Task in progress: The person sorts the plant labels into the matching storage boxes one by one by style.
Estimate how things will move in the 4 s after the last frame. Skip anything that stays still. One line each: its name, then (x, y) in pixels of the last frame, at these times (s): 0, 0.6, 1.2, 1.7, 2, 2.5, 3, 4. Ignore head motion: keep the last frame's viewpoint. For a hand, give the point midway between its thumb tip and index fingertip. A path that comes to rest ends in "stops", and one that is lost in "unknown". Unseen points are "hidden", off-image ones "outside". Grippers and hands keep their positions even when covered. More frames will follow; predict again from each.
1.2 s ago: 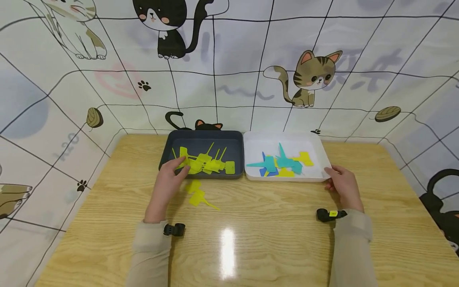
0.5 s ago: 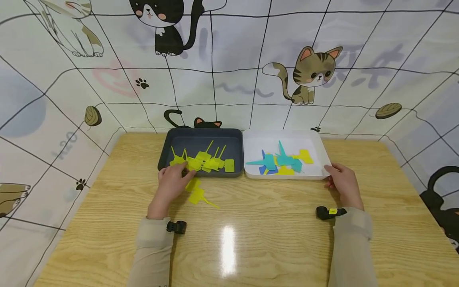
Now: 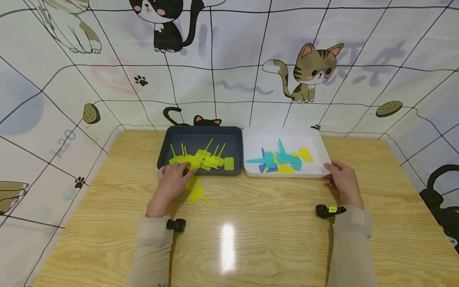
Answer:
yellow-green T-shaped plant label: (194, 183) (194, 183) (195, 184) (201, 192) (203, 194) (205, 183) (200, 163) (208, 153)
left hand: (195, 167) (190, 175) (196, 186) (199, 195) (201, 196) (204, 185) (198, 162) (217, 161)

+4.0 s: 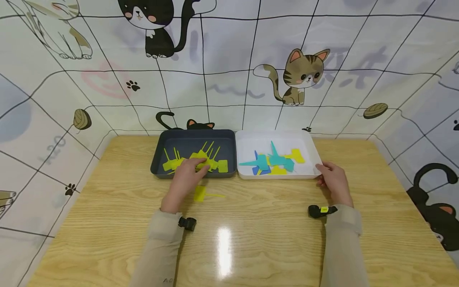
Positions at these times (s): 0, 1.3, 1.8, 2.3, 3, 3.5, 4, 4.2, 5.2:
yellow-green T-shaped plant label: (202, 194) (202, 194) (202, 194) (202, 194) (206, 193) (206, 197) (210, 173) (209, 169) (211, 161)
left hand: (210, 164) (210, 165) (204, 165) (204, 190) (204, 196) (207, 196) (207, 174) (205, 169) (215, 167)

